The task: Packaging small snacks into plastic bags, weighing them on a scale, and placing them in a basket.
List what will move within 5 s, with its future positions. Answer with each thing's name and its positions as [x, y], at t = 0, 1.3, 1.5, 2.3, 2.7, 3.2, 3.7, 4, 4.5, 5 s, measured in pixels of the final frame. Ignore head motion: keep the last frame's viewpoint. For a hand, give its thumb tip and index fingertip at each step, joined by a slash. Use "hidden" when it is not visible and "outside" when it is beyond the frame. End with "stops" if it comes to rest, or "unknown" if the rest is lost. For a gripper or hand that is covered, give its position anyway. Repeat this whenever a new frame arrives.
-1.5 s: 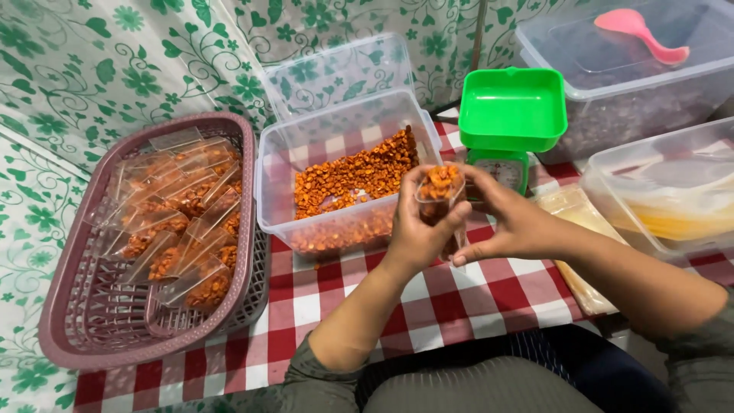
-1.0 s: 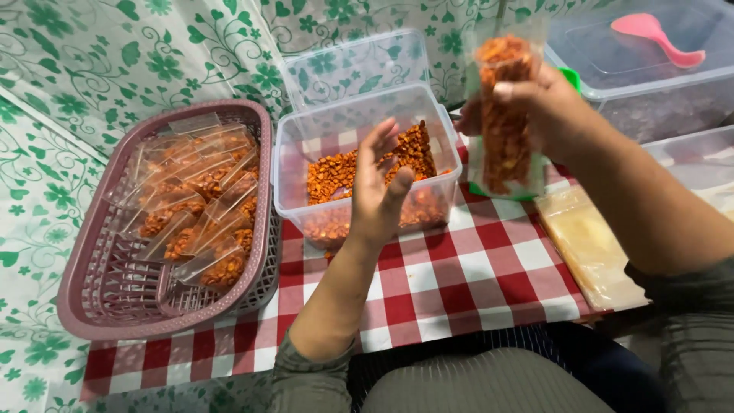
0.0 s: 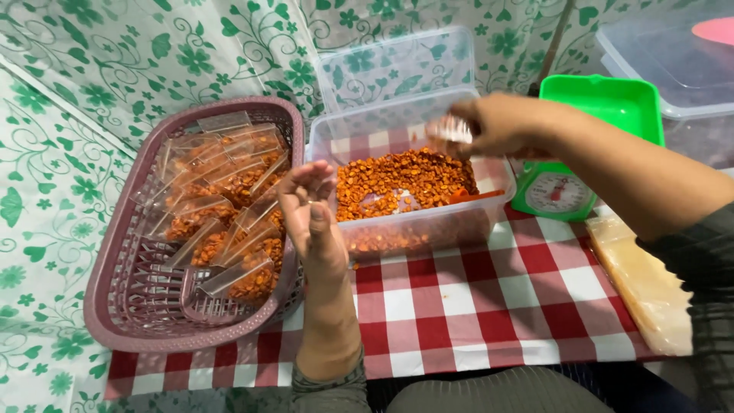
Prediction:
clear plastic bag filled with orange snacks: [456, 132] [592, 65] [590, 82] stops
left hand: [321, 207]/[306, 169] [308, 194]/[298, 167] [308, 193]/[297, 166] [311, 192]/[300, 166] [334, 198]/[319, 191] [429, 229]/[417, 219] [518, 297]/[516, 289] [521, 334]/[518, 322] [517, 334]/[511, 320] [515, 338]/[516, 322]
right hand: [459, 159]/[449, 124] [596, 48]/[615, 12] [587, 67]/[601, 27] [577, 83]/[623, 18] [641, 147]/outside [525, 277]/[525, 252] [512, 285]/[509, 265] [516, 284]/[513, 268] [511, 285]/[508, 273] [652, 93]/[710, 48]

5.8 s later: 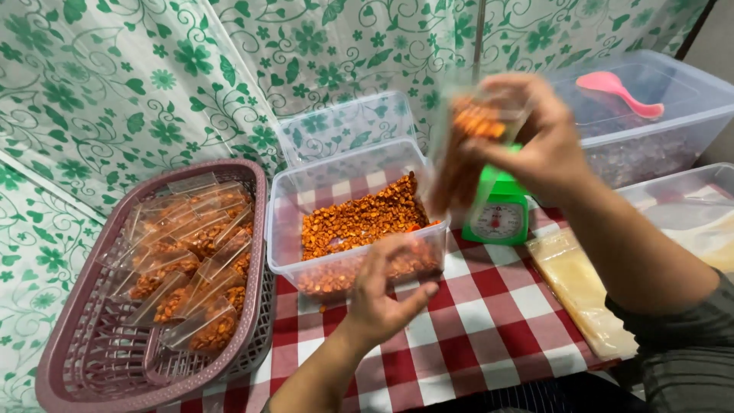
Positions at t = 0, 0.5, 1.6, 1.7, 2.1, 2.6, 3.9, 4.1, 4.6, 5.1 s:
clear plastic bag filled with orange snacks: [468, 149] [365, 247] [250, 227] [247, 226] [250, 225] [291, 208] [305, 211] [305, 211] [302, 207] [274, 210]
orange plastic measuring spoon: [420, 226] hidden [404, 225] [390, 231] [363, 239] [363, 184] [298, 172] [297, 168] [299, 156] [402, 227]
left hand: [435, 289]/[415, 243] [407, 279]/[345, 204] [283, 227]/[229, 192] [274, 229]/[227, 195] [280, 222]/[218, 198] [319, 203]/[266, 179] [322, 215]/[286, 190] [317, 219]/[286, 190] [320, 214]/[286, 191] [304, 211]/[258, 187]
right hand: [467, 149]/[485, 91] [389, 288]/[370, 203] [407, 214]/[405, 209] [398, 229]/[398, 228] [367, 228]/[365, 227] [389, 154]/[385, 152] [322, 198]/[309, 186] [323, 200]/[310, 193] [328, 195]/[320, 194] [419, 223]/[407, 225]

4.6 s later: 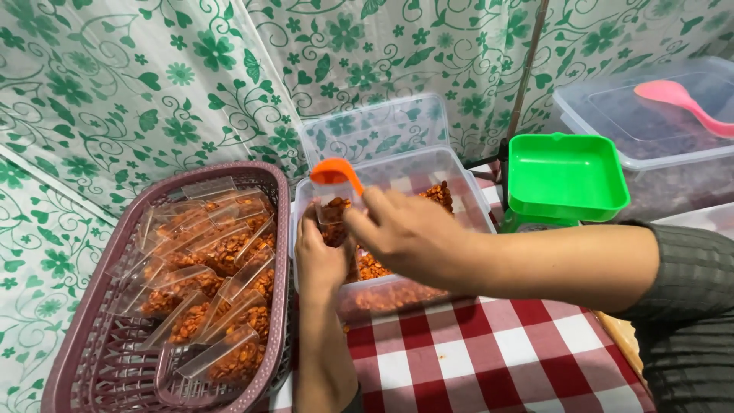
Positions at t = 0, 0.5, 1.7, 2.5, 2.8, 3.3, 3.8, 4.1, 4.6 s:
clear plastic bag filled with orange snacks: [334, 223] [310, 231] [519, 318] [535, 304] [530, 309] [535, 315] [511, 323] stops
orange plastic measuring spoon: [346, 176] [438, 245] [421, 261] stops
left hand: [355, 231]/[318, 204] [347, 236]/[293, 204] [563, 345]/[509, 290] [521, 342]/[487, 277] [527, 348]/[499, 276] [522, 370]/[503, 279] [519, 366]/[500, 277] [514, 364]/[499, 283] [512, 364]/[497, 289]
right hand: [376, 219]/[367, 219] [457, 240]/[442, 241] [512, 353]/[520, 284] [525, 333]/[529, 272] [523, 342]/[520, 280] [532, 348]/[523, 287] [512, 353]/[499, 298] [512, 354]/[503, 300] [515, 353]/[500, 294]

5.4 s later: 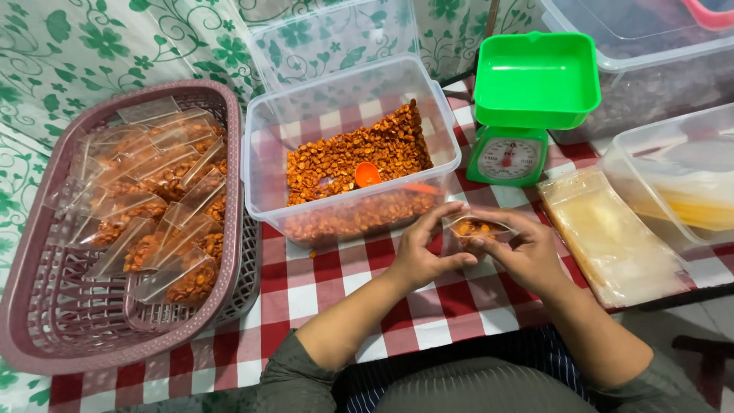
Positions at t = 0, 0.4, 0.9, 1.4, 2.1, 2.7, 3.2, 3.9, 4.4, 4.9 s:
clear plastic bag filled with orange snacks: [473, 236] [467, 246] [478, 249] [473, 249] [478, 258] stops
left hand: [477, 263]/[464, 208] [475, 235]/[468, 222] [479, 233]/[473, 231] [470, 230]/[466, 230] [474, 241]/[469, 236] [475, 242]/[471, 236] [475, 241]/[468, 240] [477, 245]/[473, 239] stops
right hand: [472, 241]/[474, 214] [480, 230]/[478, 223] [490, 230]/[490, 227] [481, 221]/[477, 226] [486, 243]/[484, 224] [489, 244]/[488, 224] [490, 242]/[488, 233] [489, 247]/[489, 232] stops

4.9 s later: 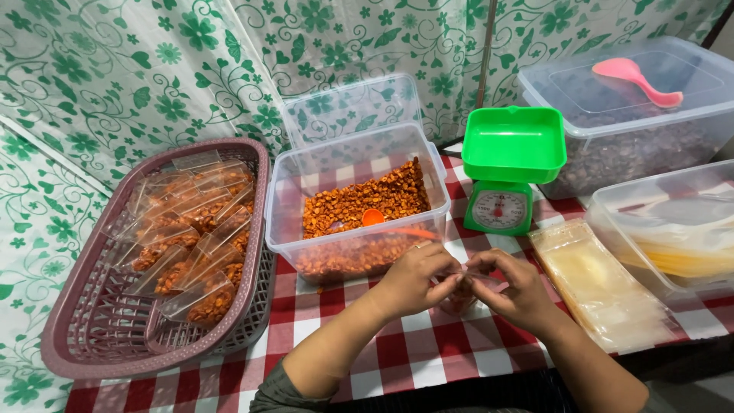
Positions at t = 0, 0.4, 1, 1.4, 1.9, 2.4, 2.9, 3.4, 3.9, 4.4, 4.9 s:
clear plastic bag filled with orange snacks: [460, 294] [463, 291] [460, 290] [460, 290] [459, 284] [451, 277] [364, 295] [110, 305] [184, 297] [174, 291] [174, 291]
left hand: [459, 278]/[457, 273] [449, 275]/[443, 269] [440, 276]/[435, 270] [438, 275]/[433, 273] [434, 265]/[431, 266] [389, 293]/[388, 276] [273, 365]/[276, 354] [231, 387]/[237, 366] [247, 380]/[248, 360] [277, 385]/[276, 391] [386, 345]/[373, 343]
right hand: [467, 281]/[467, 266] [476, 279]/[475, 262] [486, 280]/[487, 261] [491, 280]/[491, 261] [488, 270]/[488, 252] [456, 273]/[451, 247] [355, 249]/[358, 259] [123, 265]/[117, 273] [171, 303]/[180, 290] [258, 326]/[240, 320] [535, 316]/[537, 269]

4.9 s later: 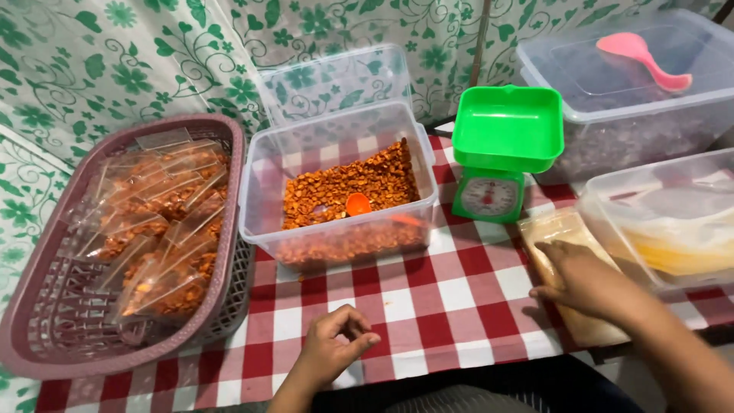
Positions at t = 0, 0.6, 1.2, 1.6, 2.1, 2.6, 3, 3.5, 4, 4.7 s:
empty clear plastic zip bag: [571, 273] [563, 265] [349, 283] [217, 288] [312, 165] [316, 174] [297, 185] [287, 189] [291, 191] [288, 196]
left hand: [378, 338]/[365, 334] [399, 312]/[397, 304] [373, 278]/[302, 209] [235, 362]/[195, 241] [337, 270]/[164, 251] [355, 228]/[341, 185] [354, 238]/[317, 188] [356, 206]/[310, 177] [339, 191]/[306, 179] [338, 179]/[332, 175]
right hand: [531, 297]/[535, 248] [547, 257]/[536, 241] [370, 341]/[351, 320] [324, 236]/[299, 168] [383, 171]/[391, 141] [335, 227]/[342, 212] [328, 249]/[318, 206] [336, 217]/[327, 199] [346, 186]/[348, 173] [335, 191]/[330, 179]

